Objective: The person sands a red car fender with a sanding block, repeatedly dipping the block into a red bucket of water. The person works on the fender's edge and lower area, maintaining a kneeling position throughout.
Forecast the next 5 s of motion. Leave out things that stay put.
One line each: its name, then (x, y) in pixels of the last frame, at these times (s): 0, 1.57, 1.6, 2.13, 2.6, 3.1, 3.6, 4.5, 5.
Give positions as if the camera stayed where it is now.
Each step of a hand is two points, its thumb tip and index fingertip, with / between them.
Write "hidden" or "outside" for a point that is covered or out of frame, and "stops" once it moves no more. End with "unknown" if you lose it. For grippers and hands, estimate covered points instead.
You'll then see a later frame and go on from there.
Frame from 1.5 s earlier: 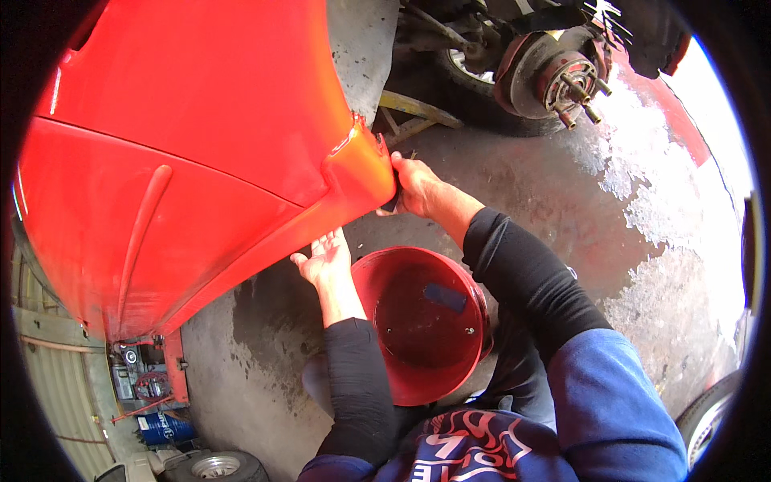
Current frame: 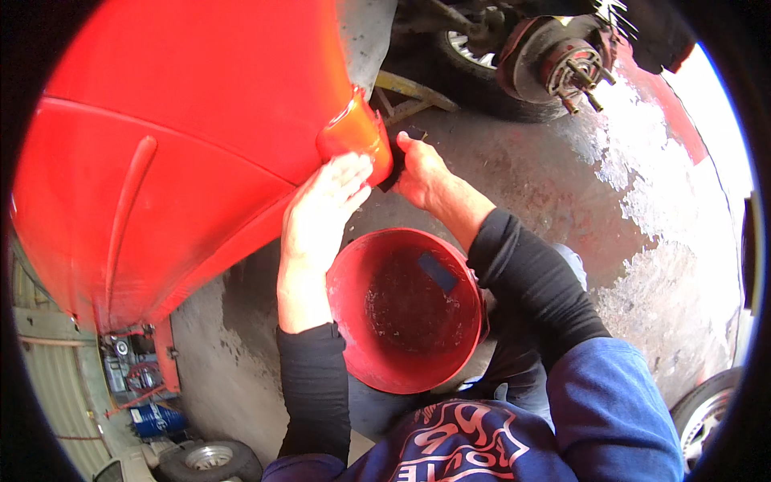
black sandpaper sheet: (393, 166) (395, 135) (400, 136) (384, 188) (399, 141) (389, 178) (419, 170) (411, 193) (424, 249)
left hand: (318, 176)/(350, 160) (281, 253)/(299, 248) (290, 253)/(308, 252) (320, 247)/(326, 254) (317, 248)/(326, 253) (280, 256)/(300, 247) (327, 213)/(357, 171) (320, 212)/(356, 182) (424, 259)/(424, 238)
right hand: (402, 132)/(379, 139) (387, 128)/(385, 143) (394, 131)/(393, 144) (396, 136)/(379, 144) (406, 122)/(393, 136) (392, 131)/(385, 149) (421, 139)/(407, 155) (407, 190)/(405, 182) (411, 248)/(407, 223)

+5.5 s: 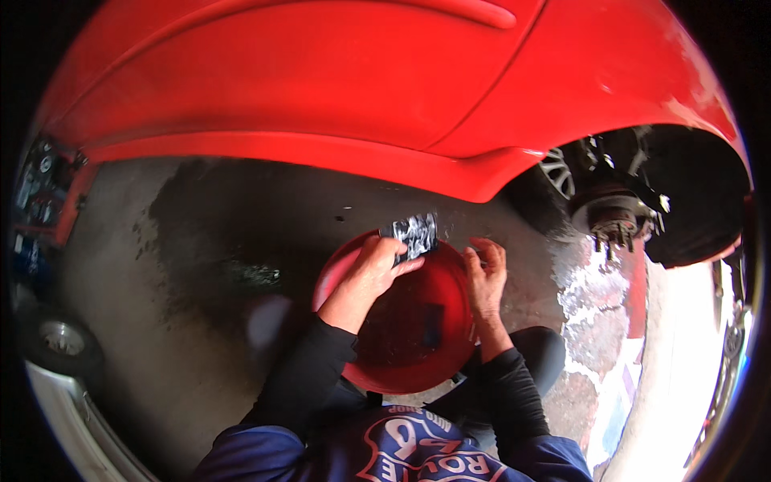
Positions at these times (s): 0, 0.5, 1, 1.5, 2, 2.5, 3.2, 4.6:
black sandpaper sheet: (410, 236) (389, 193) (407, 195) (467, 210) (419, 199) (416, 222) (380, 192) (389, 189)
left hand: (406, 253)/(412, 241) (400, 186)/(408, 173) (423, 196)/(424, 188) (462, 208)/(461, 200) (457, 206)/(445, 222) (412, 214)/(429, 211) (358, 187)/(365, 184) (372, 198)/(377, 192)
right hand: (469, 252)/(473, 242) (472, 252)/(472, 247) (464, 253)/(464, 250) (469, 254)/(470, 253) (464, 256)/(465, 255) (446, 271)/(447, 269) (396, 298)/(393, 305) (407, 314)/(405, 304)

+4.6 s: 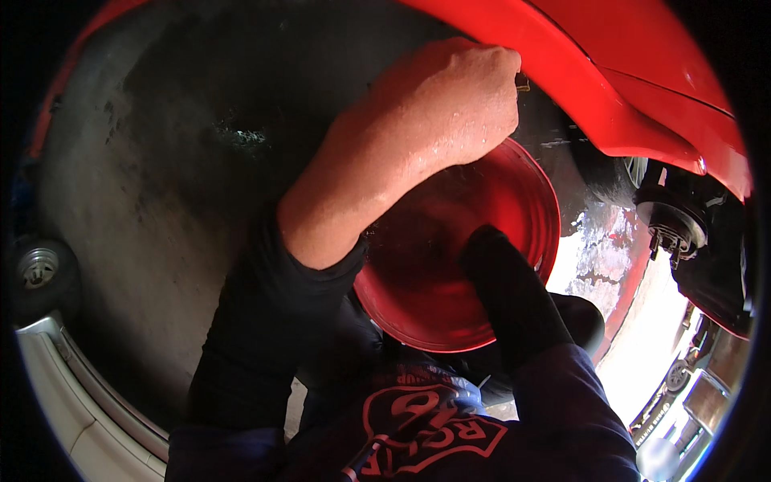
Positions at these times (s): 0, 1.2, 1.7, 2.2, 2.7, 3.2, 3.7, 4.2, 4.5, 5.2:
black sandpaper sheet: (522, 84) (465, 161) (498, 160) hidden hidden hidden hidden hidden hidden hidden
black sanding block: hidden (501, 199) (544, 195) (601, 124) (662, 139) (670, 127) (611, 112) (606, 98) (593, 90) (586, 101)
left hand: (496, 85)/(492, 77) (471, 162)/(469, 132) (500, 173)/(501, 162) (465, 95)/(435, 91) (473, 103)/(444, 101) (465, 104)/(445, 97) (452, 95)/(434, 95) (457, 99)/(438, 97) (456, 97)/(438, 96) (448, 103)/(432, 96)
right hand: (428, 218)/(427, 204) (499, 183)/(481, 168) (541, 200)/(584, 164) (601, 136)/(608, 118) (649, 160)/(660, 132) (657, 145)/(651, 131) (611, 132)/(608, 113) (605, 112)/(608, 88) (586, 104)/(588, 86) (597, 102)/(587, 88)

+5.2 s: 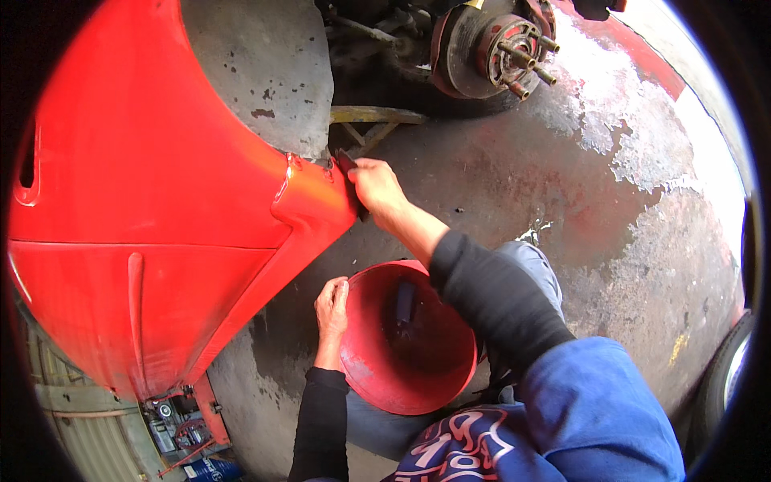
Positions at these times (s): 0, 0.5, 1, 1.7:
black sanding block: (352, 178) (365, 178) (361, 198) (350, 151)

